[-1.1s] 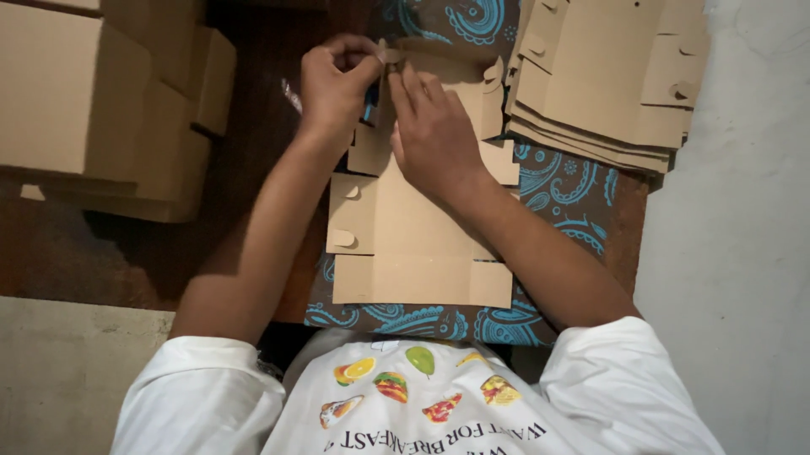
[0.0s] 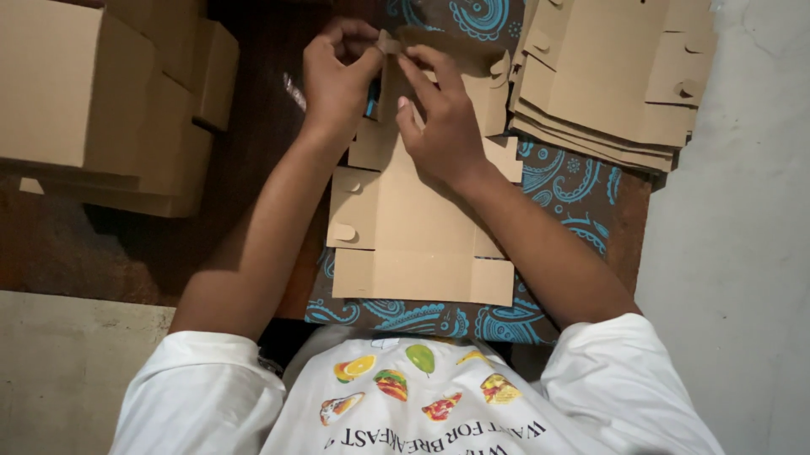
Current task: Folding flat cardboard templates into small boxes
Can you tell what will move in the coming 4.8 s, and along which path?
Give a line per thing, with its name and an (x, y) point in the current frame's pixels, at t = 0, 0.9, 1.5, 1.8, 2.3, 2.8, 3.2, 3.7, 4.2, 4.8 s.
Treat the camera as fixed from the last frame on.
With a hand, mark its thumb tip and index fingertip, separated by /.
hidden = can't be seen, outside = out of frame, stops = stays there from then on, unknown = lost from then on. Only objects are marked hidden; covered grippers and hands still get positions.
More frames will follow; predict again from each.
brown cardboard box template: (424, 178) (424, 179) (424, 180) (424, 179) (424, 180) (424, 179) (422, 169) (417, 95) (409, 82) (418, 79)
left hand: (381, 46)/(377, 39) (388, 51)/(387, 49) (399, 49)/(399, 58) (392, 54)/(388, 52) (385, 52)/(389, 45) (386, 51)/(389, 47) (381, 63)/(385, 41) (420, 81)/(418, 68) (454, 173)/(460, 115) (455, 142)/(460, 97)
right hand: (406, 97)/(400, 58) (408, 87)/(406, 55) (415, 62)/(416, 45) (404, 79)/(404, 51) (402, 83)/(395, 62) (399, 93)/(400, 46) (467, 70)/(454, 34) (501, 26)/(519, 1) (498, 67)/(487, 14) (494, 68)/(494, 56)

